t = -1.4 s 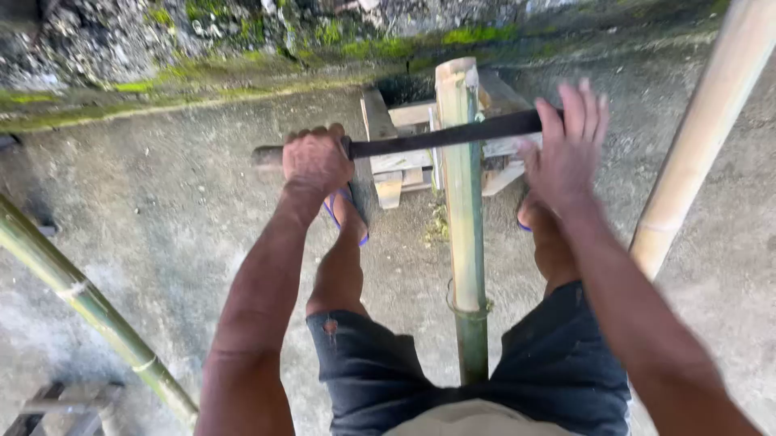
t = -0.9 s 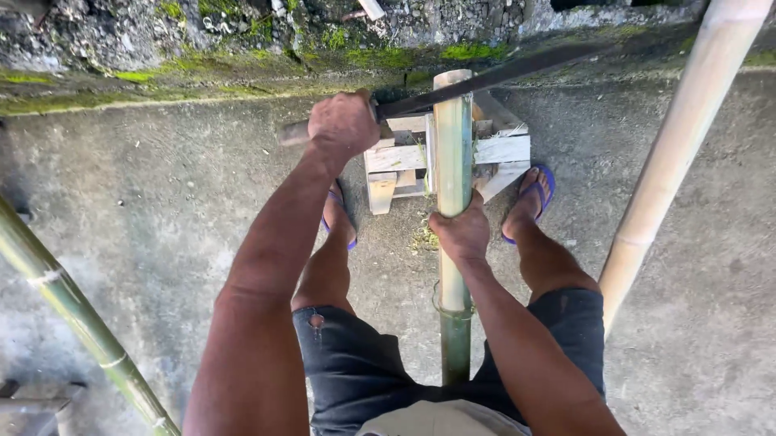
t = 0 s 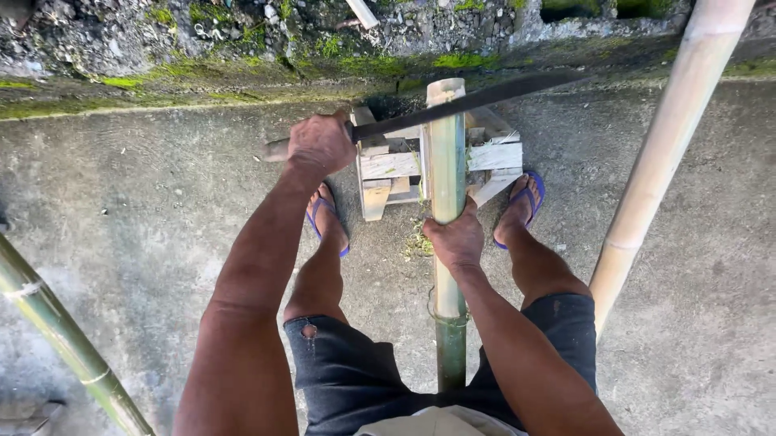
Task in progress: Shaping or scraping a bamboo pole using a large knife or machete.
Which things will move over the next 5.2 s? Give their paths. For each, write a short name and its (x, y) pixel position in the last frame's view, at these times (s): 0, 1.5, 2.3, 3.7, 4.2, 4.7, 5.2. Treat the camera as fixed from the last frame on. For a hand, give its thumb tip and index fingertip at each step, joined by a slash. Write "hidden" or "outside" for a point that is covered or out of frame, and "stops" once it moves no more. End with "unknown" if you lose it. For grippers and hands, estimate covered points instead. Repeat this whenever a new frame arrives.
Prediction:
machete with dark blade: (427, 115) (434, 118) (431, 107) (435, 121) (428, 126) (417, 226) (420, 237)
left hand: (345, 133)/(343, 124) (380, 135)/(363, 130) (362, 132)/(354, 120) (380, 144)/(355, 125) (342, 151)/(349, 132) (338, 248)/(337, 241) (341, 249)/(340, 246)
right hand: (431, 221)/(460, 200) (429, 224)/(460, 198) (430, 225)/(460, 200) (428, 225)/(455, 201) (429, 216)/(463, 192) (487, 222)/(500, 188) (499, 223)/(513, 184)

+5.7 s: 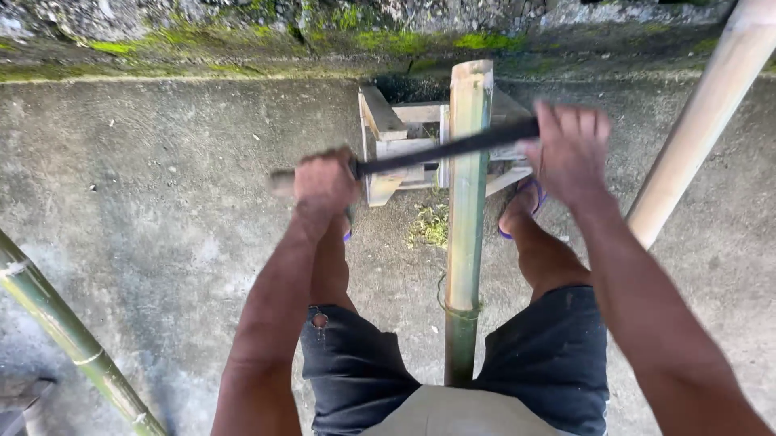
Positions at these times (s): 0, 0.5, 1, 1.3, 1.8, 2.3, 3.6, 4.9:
machete with dark blade: (436, 153) (443, 226) (441, 231) (437, 140) (436, 119) (437, 105) (440, 99) (451, 99)
left hand: (346, 173)/(345, 170) (360, 230)/(355, 230) (355, 233)/(353, 229) (347, 162)/(347, 156) (341, 146)/(347, 134) (348, 135)/(346, 126) (351, 119)/(349, 113) (380, 123)/(371, 117)
right hand: (515, 149)/(541, 105) (514, 225)/(539, 183) (512, 235)/(538, 194) (515, 128)/(545, 85) (519, 112)/(545, 69) (519, 114)/(545, 72) (524, 106)/(554, 67) (444, 228)/(470, 205)

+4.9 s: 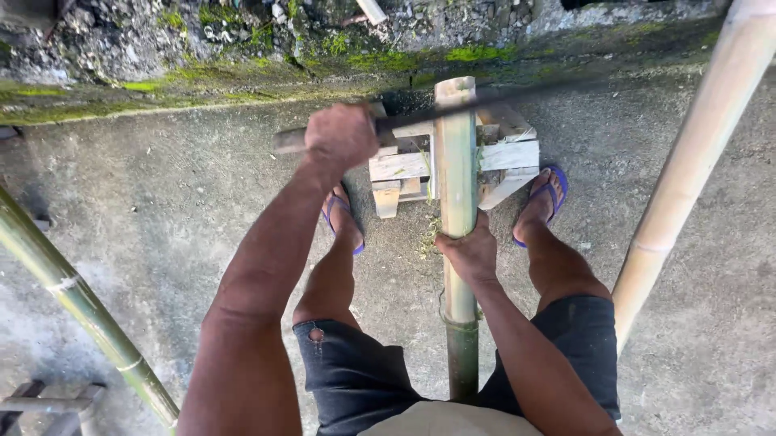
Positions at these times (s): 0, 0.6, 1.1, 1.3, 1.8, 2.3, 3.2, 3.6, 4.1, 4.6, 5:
machete with dark blade: (439, 110) (434, 123) (435, 108) (431, 94) (433, 97) (433, 92) (432, 121) (439, 123) (441, 107) (441, 110) (442, 100)
left hand: (371, 137)/(364, 131) (351, 143)/(352, 136) (349, 126)/(352, 113) (351, 117)/(350, 114) (358, 115)/(351, 116) (364, 115)/(349, 120) (371, 112)/(357, 102) (360, 123)/(357, 120) (374, 123)/(354, 117) (369, 118)/(359, 104) (358, 116)/(358, 112)
right hand: (440, 236)/(468, 212) (514, 125)/(546, 93) (523, 100)/(543, 66) (524, 82)/(544, 52) (524, 86)/(544, 58) (526, 80)/(546, 54) (527, 110)/(540, 86) (526, 115)/(554, 83) (529, 98)/(555, 65) (533, 102)/(558, 71) (530, 89)/(558, 63)

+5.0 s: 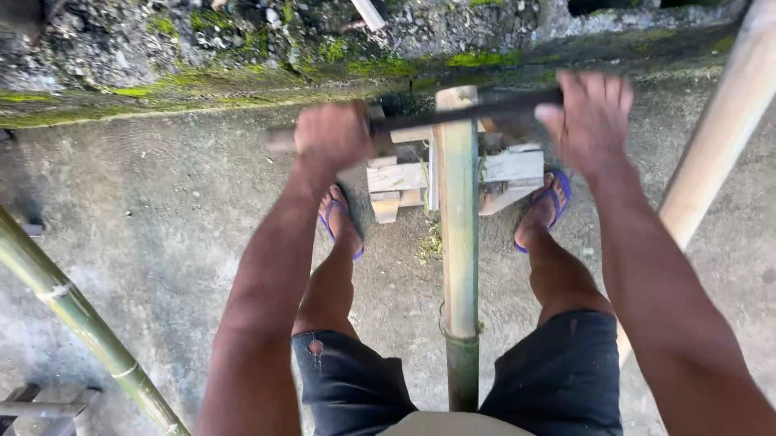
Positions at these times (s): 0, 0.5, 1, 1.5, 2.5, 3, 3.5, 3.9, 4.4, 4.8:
machete with dark blade: (443, 116) (442, 127) (444, 120) (442, 108) (440, 115) (443, 105) (444, 107) (447, 103) (444, 113) (450, 100)
left hand: (355, 133)/(356, 127) (362, 135)/(359, 120) (369, 141)/(359, 139) (363, 132)/(360, 115) (364, 134)/(356, 120) (360, 115)/(364, 100) (355, 123)/(360, 114) (366, 125)/(360, 114) (384, 142)/(365, 116) (369, 134)/(366, 115)
right hand: (535, 107)/(565, 79) (538, 121)/(569, 94) (538, 117)/(565, 84) (538, 105)/(568, 73) (541, 115)/(568, 83) (544, 104)/(569, 84) (539, 101)/(570, 70) (535, 97)/(568, 68) (526, 110)/(560, 73) (519, 91)/(564, 50)

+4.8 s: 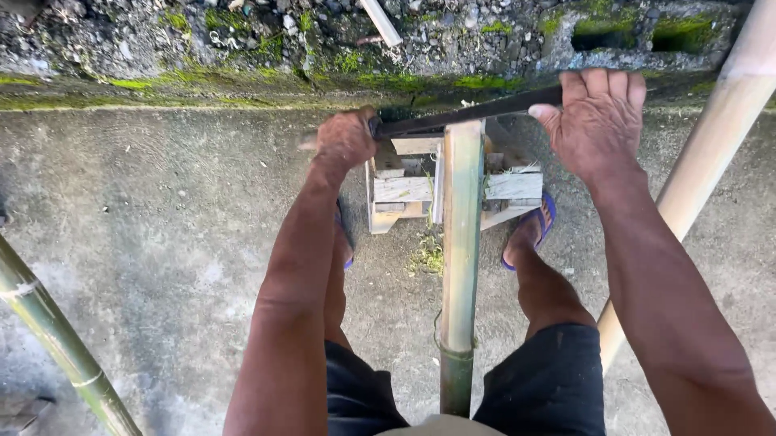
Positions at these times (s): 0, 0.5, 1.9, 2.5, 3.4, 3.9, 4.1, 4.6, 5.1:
machete with dark blade: (461, 115) (451, 125) (458, 116) (460, 142) (461, 123) (458, 114) (455, 114) (457, 120) (455, 107)
left hand: (378, 144)/(376, 125) (391, 146)/(362, 127) (379, 114)/(375, 118) (407, 132)/(385, 72) (379, 127)/(384, 117) (383, 121)/(378, 108) (380, 123)/(366, 125) (376, 114)/(377, 108) (382, 114)/(379, 108)
right hand: (529, 111)/(573, 76) (544, 130)/(565, 101) (557, 127)/(566, 108) (546, 153)/(563, 127) (555, 131)/(571, 104) (552, 127)/(571, 101) (551, 125)/(564, 101) (545, 130)/(562, 103) (546, 111)/(561, 94)

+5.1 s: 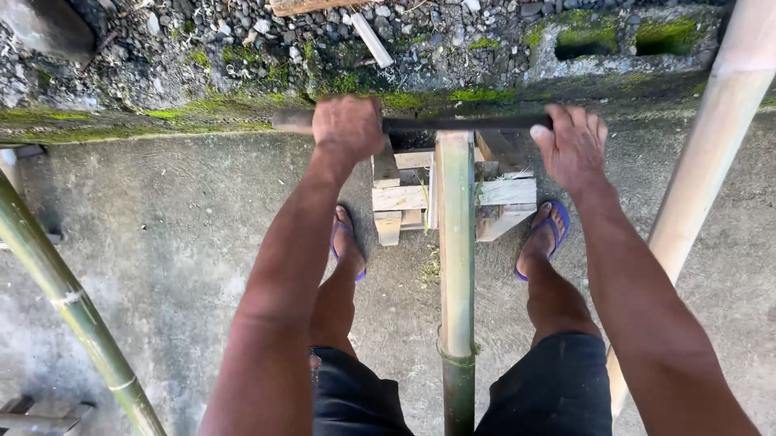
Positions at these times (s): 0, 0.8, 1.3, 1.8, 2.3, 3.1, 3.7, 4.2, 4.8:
machete with dark blade: (443, 124) (442, 126) (445, 134) (363, 173) (338, 309) outside (429, 355) (430, 169) (449, 304)
left hand: (372, 132)/(370, 126) (372, 138)/(366, 128) (359, 143)/(359, 143) (350, 245)/(340, 225) (383, 379)/(389, 376) outside (389, 421)/(381, 402) (372, 193)/(370, 174) (377, 309)/(373, 305)
right hand: (531, 125)/(549, 108) (538, 125)/(556, 106) (525, 127)/(554, 96) (446, 161)/(454, 111) (452, 299)/(455, 267) outside (506, 369)/(530, 329) (570, 169)/(578, 169) (554, 299)/(545, 290)

